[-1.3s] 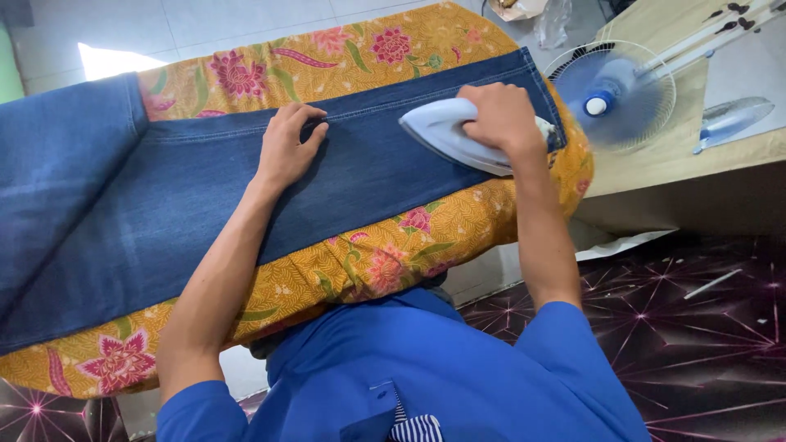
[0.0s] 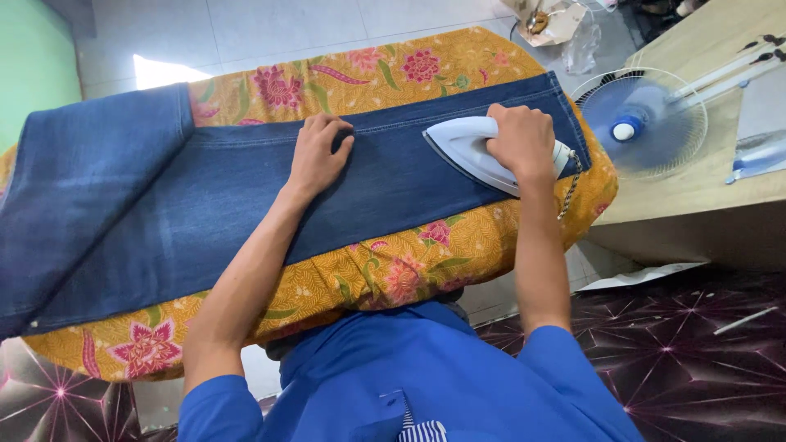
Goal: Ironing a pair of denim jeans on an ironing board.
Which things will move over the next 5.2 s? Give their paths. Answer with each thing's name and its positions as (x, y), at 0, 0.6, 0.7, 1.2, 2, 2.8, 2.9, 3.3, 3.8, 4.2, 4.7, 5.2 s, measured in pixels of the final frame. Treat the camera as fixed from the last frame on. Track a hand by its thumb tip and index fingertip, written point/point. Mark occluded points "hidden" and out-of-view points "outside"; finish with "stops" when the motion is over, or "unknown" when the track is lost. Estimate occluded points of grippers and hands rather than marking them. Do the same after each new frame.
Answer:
white electric iron: (489, 152) (412, 143) (411, 136) (398, 128) (406, 131) (410, 127) (409, 129) (384, 138) (307, 134) (349, 157) (406, 181) (372, 156)
left hand: (350, 140)/(348, 129) (335, 137)/(331, 123) (335, 136)/(330, 122) (335, 137)/(328, 121) (340, 149)/(329, 123) (348, 159)/(330, 123) (335, 170)/(322, 130) (247, 168)/(233, 136) (239, 161)/(214, 131) (236, 161)/(214, 134) stops
right hand: (494, 138)/(492, 126) (413, 122)/(410, 114) (408, 112)/(406, 106) (395, 101)/(392, 97) (397, 106)/(395, 101) (395, 105)/(395, 98) (394, 109)/(394, 103) (362, 122)/(355, 114) (279, 111)/(274, 104) (330, 141)/(327, 130) (402, 164)/(399, 148) (367, 136)/(358, 118)

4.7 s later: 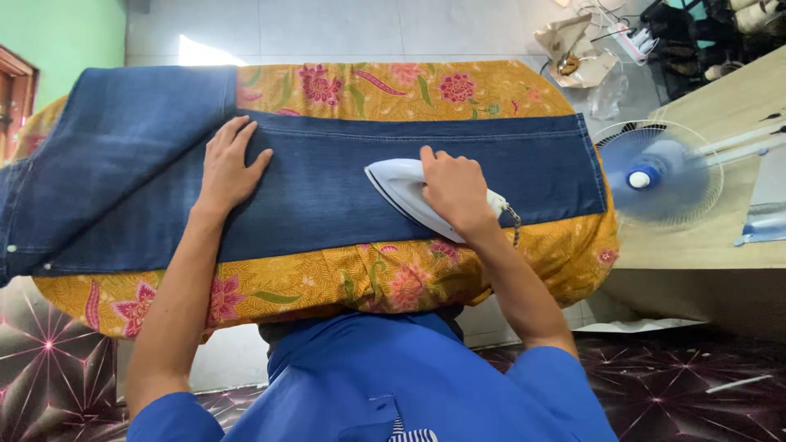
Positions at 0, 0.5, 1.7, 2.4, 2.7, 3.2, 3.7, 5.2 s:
white electric iron: (427, 196) (397, 167) (356, 189) (363, 138) (357, 151) stops
left hand: (268, 154)/(253, 124) (265, 153)/(250, 121) (263, 156)/(249, 129) (235, 134)/(236, 124) (230, 136)/(229, 125) outside/(12, 214) (23, 251)/(47, 232) outside
right hand: (431, 182)/(431, 166) (401, 149)/(395, 130) (336, 181)/(330, 165) (342, 117)/(327, 109) (354, 133)/(349, 120) (607, 152)/(609, 157) (619, 151)/(621, 154) (612, 129)/(611, 136)

